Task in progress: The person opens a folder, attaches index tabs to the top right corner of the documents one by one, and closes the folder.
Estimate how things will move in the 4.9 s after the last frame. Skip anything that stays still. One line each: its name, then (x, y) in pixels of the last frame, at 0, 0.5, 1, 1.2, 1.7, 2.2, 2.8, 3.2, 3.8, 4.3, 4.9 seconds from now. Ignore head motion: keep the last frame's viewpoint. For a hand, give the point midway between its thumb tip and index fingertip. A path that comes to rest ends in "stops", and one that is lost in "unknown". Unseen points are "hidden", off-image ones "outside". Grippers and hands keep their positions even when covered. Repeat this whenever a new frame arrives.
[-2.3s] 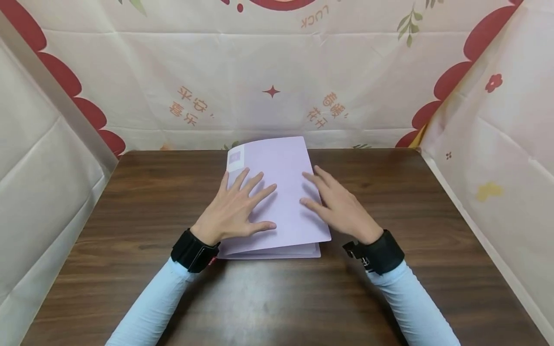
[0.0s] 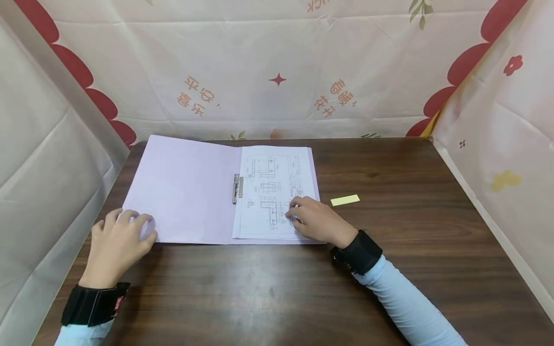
yellow index tab: (345, 200) (345, 200) (345, 200) (345, 200) hidden hidden (335, 200) (339, 201) (345, 199) (347, 199) (365, 196)
left hand: (160, 225) (168, 229) (189, 218) (204, 214) (257, 202) (272, 193) (305, 210) (338, 215) stops
right hand: (299, 219) (299, 218) (298, 218) (298, 218) (322, 196) (346, 202) (350, 200) (353, 199) (359, 192) (360, 195) (377, 191)

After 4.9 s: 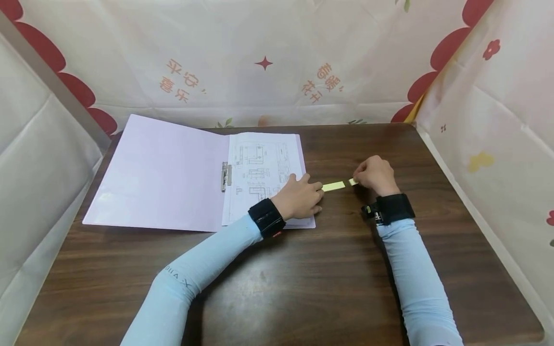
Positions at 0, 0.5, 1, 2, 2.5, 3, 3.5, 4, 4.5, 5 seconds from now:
yellow index tab: (352, 182) (363, 167) (351, 160) (293, 141) (291, 138) (289, 138) (290, 138) (298, 136) stops
left hand: (329, 203) (331, 200) (311, 195) (294, 203) stops
right hand: (364, 177) (374, 165) (357, 160) (300, 135) (298, 136) (297, 135) (300, 135) (319, 131) (307, 184) (304, 205)

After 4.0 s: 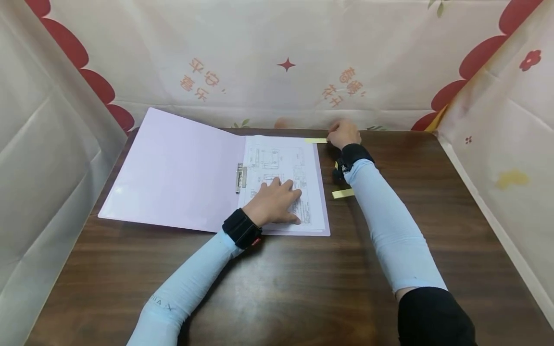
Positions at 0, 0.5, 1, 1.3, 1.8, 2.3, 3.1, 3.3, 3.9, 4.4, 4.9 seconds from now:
white technical drawing sheet: (279, 174) (279, 174) (279, 174) (279, 174) (282, 177) (282, 171) (218, 174) stops
yellow index tab: (316, 140) (196, 127) stops
left hand: (309, 208) (309, 209) (309, 209) (311, 212) (302, 206) (291, 191) (192, 213) (193, 217) (231, 199) (252, 202) (254, 203)
right hand: (337, 136) (324, 189) (321, 211) (320, 210) (322, 192) (318, 213) (319, 215) unknown

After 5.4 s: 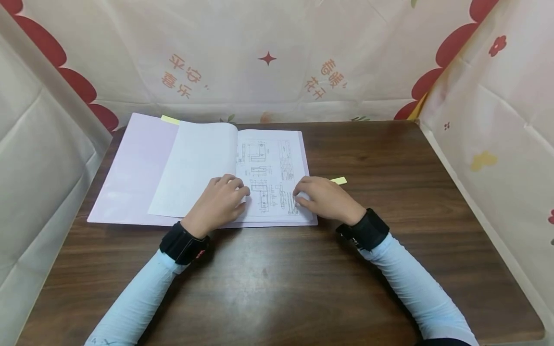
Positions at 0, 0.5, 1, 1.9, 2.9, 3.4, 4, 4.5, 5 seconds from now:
yellow index tab: (338, 181) hidden hidden (327, 183) (339, 182) (341, 180) (349, 179) (357, 174) (357, 166)
left hand: (255, 198) (257, 197) (256, 196) (329, 194) (335, 195) stops
right hand: (305, 197) (334, 183) (335, 184) (341, 182) (352, 174) (352, 179) (362, 176) (368, 170) (366, 165)

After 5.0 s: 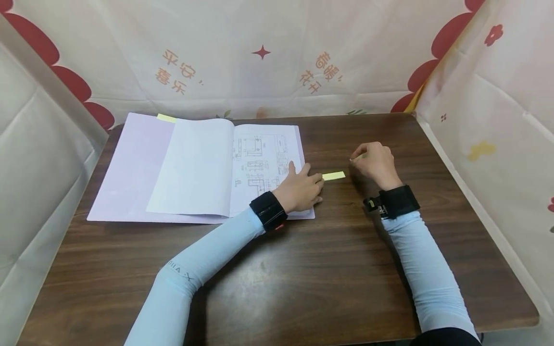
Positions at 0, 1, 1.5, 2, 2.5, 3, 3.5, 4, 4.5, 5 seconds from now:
yellow index tab: (352, 161) (328, 152) (297, 134) (290, 131) (289, 129) (290, 129) (289, 129) (293, 128) (298, 128) (298, 128)
left hand: (332, 190) (298, 194) (296, 197) (296, 197) (295, 197) stops
right hand: (361, 159) (329, 153) (303, 130) (297, 126) (296, 126) (298, 127) (300, 127) (310, 124) (312, 140) (305, 194)

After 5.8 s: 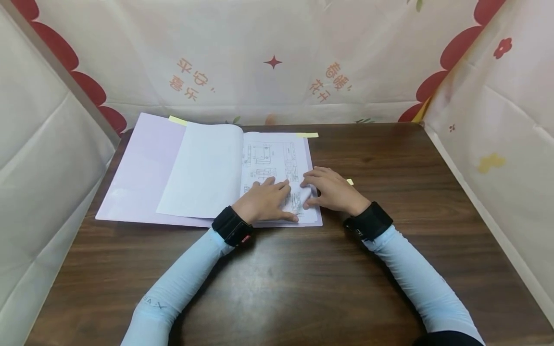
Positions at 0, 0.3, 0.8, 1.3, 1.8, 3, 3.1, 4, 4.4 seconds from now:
white technical drawing sheet: (274, 173) (274, 172) (275, 168) (219, 160) (210, 173) stops
left hand: (304, 201) (298, 196) (284, 191) (209, 199) (207, 208) (267, 209) (267, 209) (275, 204) (310, 201)
right hand: (312, 196) (314, 185) (313, 203) (313, 204) (313, 204) (320, 190) (329, 180) (341, 185) (344, 182)

